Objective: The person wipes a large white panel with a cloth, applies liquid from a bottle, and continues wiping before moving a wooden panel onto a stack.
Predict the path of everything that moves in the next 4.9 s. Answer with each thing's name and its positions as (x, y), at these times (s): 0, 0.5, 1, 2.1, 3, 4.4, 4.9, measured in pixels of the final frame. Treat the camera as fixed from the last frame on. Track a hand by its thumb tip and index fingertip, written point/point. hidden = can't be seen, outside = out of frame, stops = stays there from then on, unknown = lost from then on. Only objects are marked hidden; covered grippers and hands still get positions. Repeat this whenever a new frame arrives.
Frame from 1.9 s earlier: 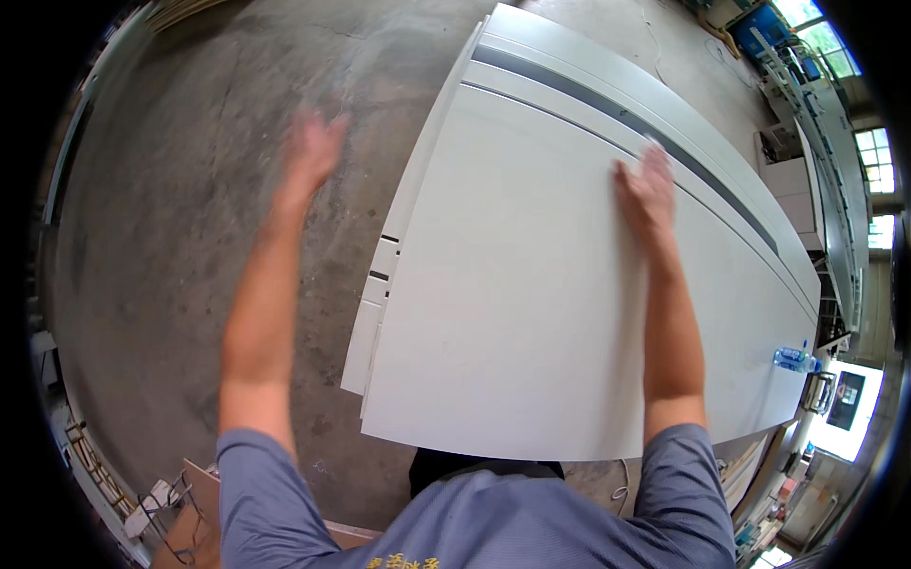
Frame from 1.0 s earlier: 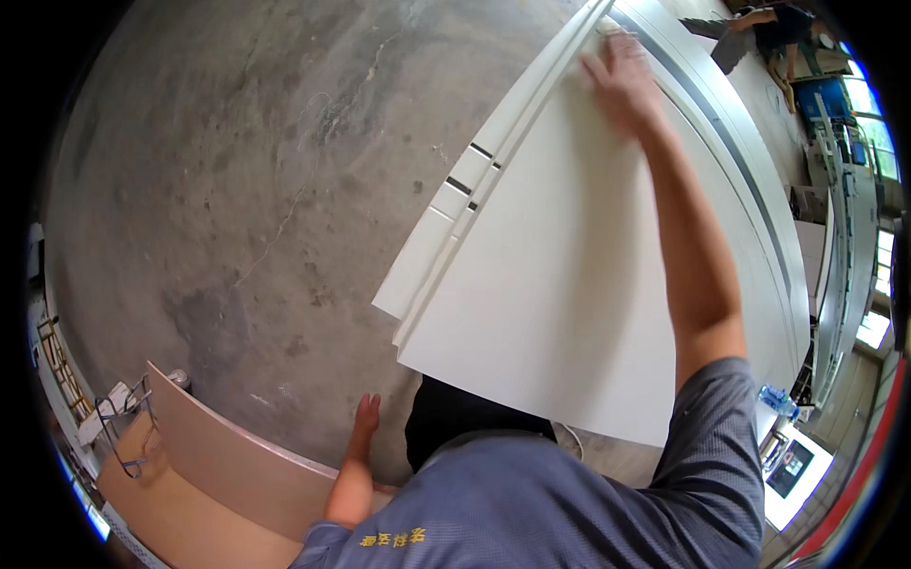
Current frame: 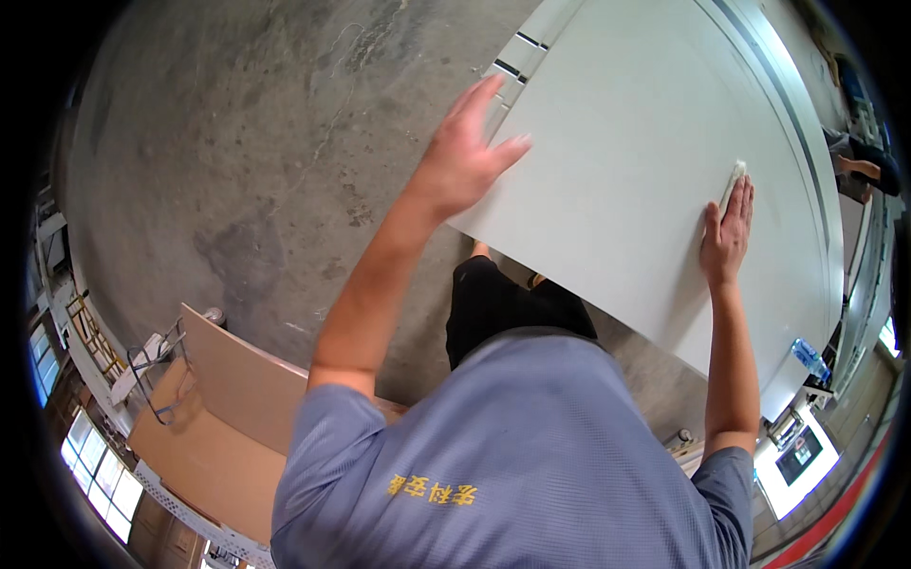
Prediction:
left hand: (521, 137)/(490, 78) (538, 104)/(523, 52) (512, 118)/(528, 65) (510, 103)/(530, 53) (524, 80)/(537, 35) (544, 67)/(546, 20) (549, 50)/(551, 10)

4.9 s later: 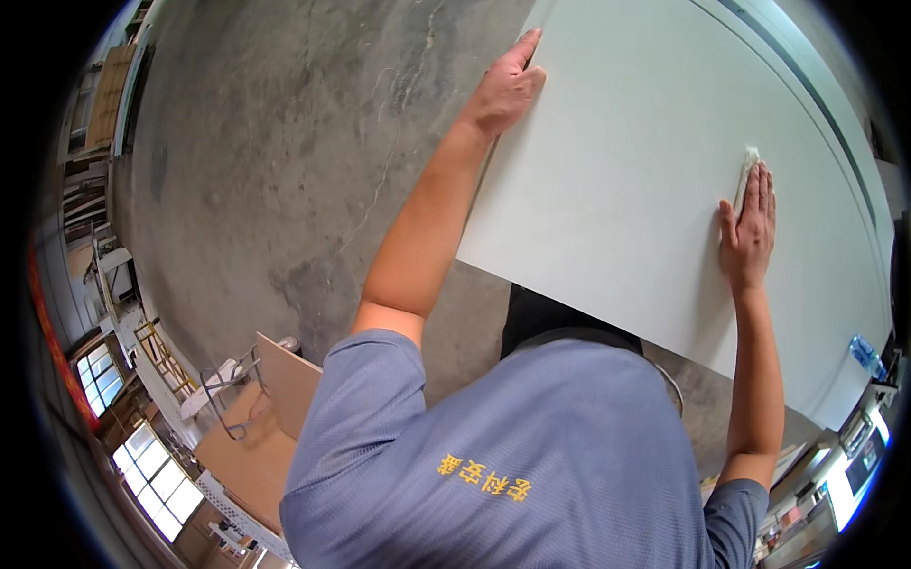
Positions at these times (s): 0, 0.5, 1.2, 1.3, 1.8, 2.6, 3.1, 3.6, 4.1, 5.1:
white wiping cloth: (749, 175) (659, 190) (495, 228) (574, 202) (525, 244) (682, 282) (368, 346) (660, 272) (814, 367) (742, 282)
left hand: (536, 80)/(534, 38) (394, 299)/(392, 259) (361, 258)/(368, 251) (369, 260)/(376, 253) (448, 214)/(424, 173) (431, 216)/(445, 177) (286, 309)/(279, 291) (570, 290)/(589, 251) (763, 389)/(786, 358) (677, 258)/(693, 200)
right hand: (725, 197)/(756, 165) (583, 20)/outside (519, 281)/(512, 205) (580, 266)/(581, 196) (535, 313)/(527, 242) (655, 330)/(677, 273) (393, 343)/(368, 323) (606, 317)/(649, 259) (802, 368)/(817, 369) (700, 303)/(737, 274)

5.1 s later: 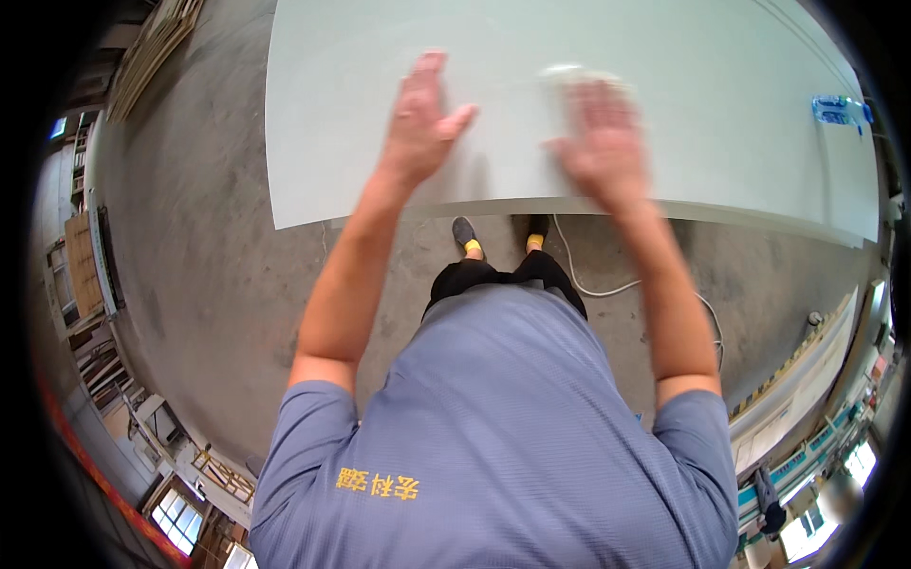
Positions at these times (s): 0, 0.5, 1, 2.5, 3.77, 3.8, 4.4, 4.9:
white wiping cloth: (587, 88) (785, 168) hidden (777, 156) (563, 65) (567, 64) (369, 126) outside
left hand: (469, 105)/(437, 51) (511, 117)/(475, 51) (590, 170)/(553, 82) (634, 197)/(635, 143) (368, 221)/(395, 159) (378, 207)/(406, 148) (246, 17)/(251, 7) outside
right hand: (558, 139)/(575, 85) (769, 172)/(792, 165) unknown

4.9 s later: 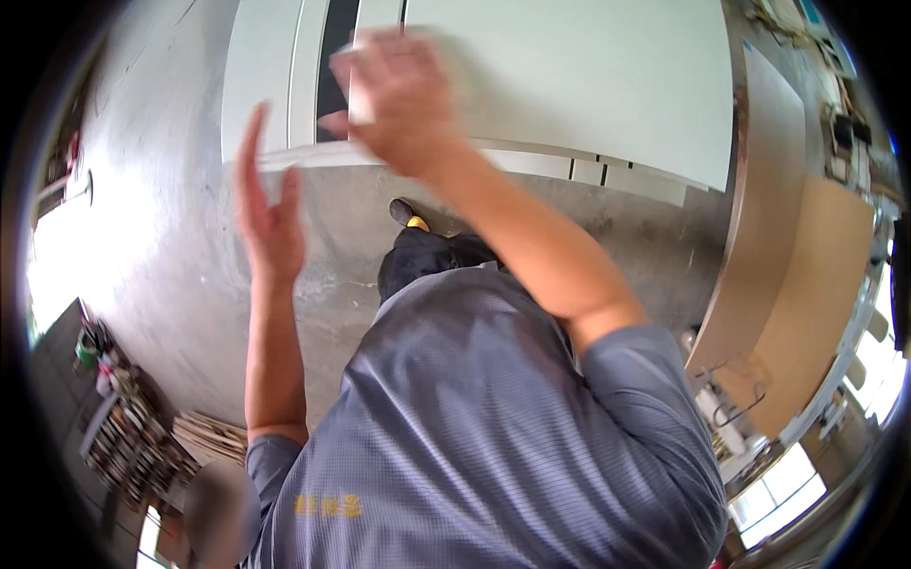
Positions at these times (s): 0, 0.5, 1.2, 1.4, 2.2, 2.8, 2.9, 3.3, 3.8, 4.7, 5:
white wiping cloth: (384, 71) (711, 144) (712, 137) (713, 115) outside (294, 26) outside (271, 79) outside (444, 43) (437, 81)
left hand: (297, 165)/(266, 117) (545, 119)/(551, 56) (557, 58)/(550, 1) (659, 100)/(655, 43) (273, 251)/(278, 248) (270, 148)/(249, 101) (273, 150)/(249, 102) (265, 152)/(249, 110) (252, 143)/(241, 117) (243, 140)/(237, 109) (230, 221)/(240, 197)
right hand: (352, 109)/(369, 52) (701, 134)/(726, 122) (690, 134)/(718, 115) (700, 113)/(720, 92) outside (277, 71)/(279, 15) outside (273, 121)/(254, 63) outside (408, 65)/(440, 2) (402, 105)/(445, 50)

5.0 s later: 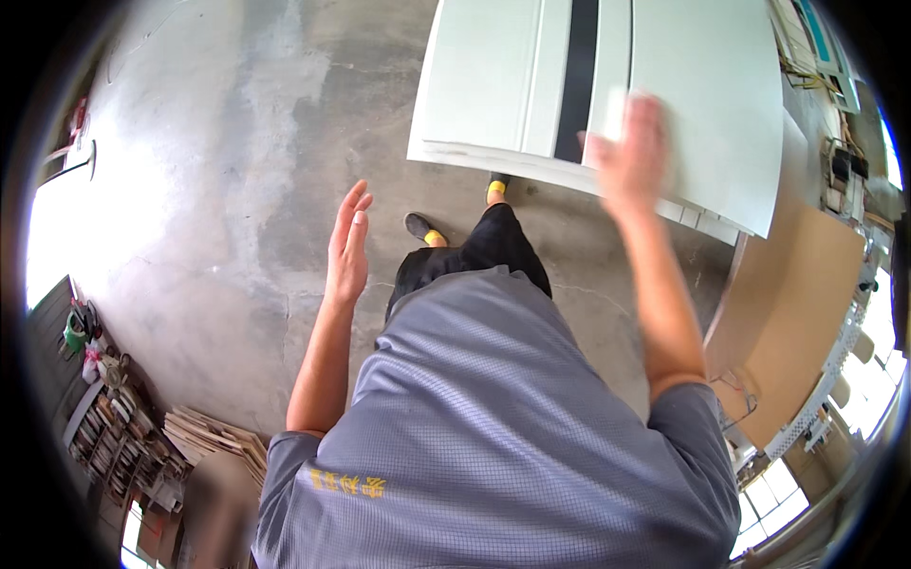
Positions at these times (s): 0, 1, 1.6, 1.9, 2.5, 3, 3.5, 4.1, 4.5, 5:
white wiping cloth: (626, 121) (549, 116) (724, 169) (720, 165) (719, 164) (718, 163) (720, 164) (721, 166) (470, 93) (466, 36)
left hand: (360, 207)/(362, 180) (361, 180)/(349, 128) (505, 144)/(512, 83) (535, 143)/(546, 79) (532, 146)/(547, 76) (557, 149)/(569, 79) (556, 152)/(567, 82) (631, 216)/(656, 161) (346, 175)/(322, 155) (347, 240)/(353, 245)
right hand: (589, 131)/(636, 96) (504, 157)/(554, 89) (705, 151)/(728, 137) (712, 153)/(735, 141) unknown

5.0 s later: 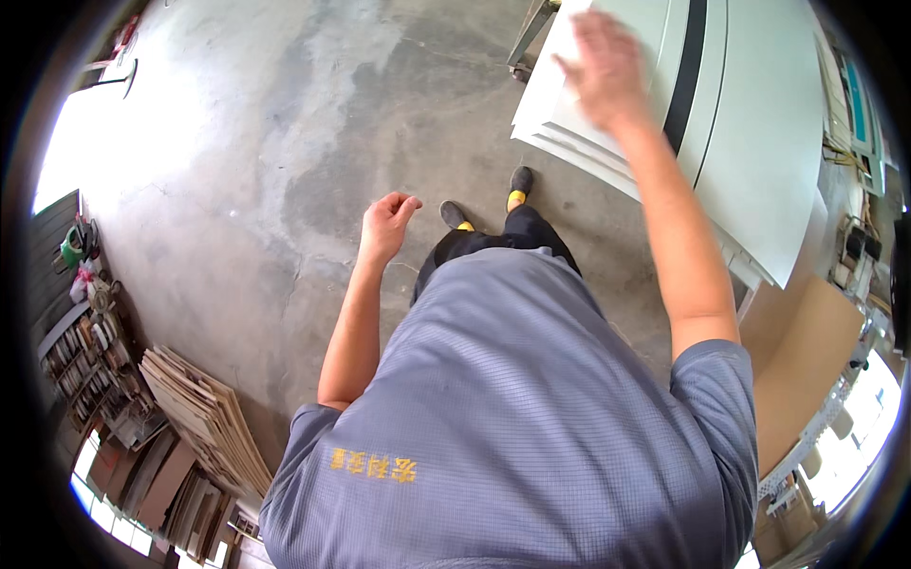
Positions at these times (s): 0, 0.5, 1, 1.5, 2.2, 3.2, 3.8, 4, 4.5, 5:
white wiping cloth: (601, 46) (606, 79) (619, 78) (630, 77) (539, 267) outside (698, 148) (699, 101) outside outside
left hand: (412, 199)/(414, 206) (419, 122)/(423, 124) (371, 16)/(379, 18) outside (530, 189)/(594, 213) unknown
right hand: (565, 58)/(595, 16) (531, 77)/(584, 29) outside (586, 30)/(647, 55) (552, 293)/(569, 294) outside (689, 130)/(708, 155) (527, 313)/(546, 328) (568, 160)/(596, 202) outside

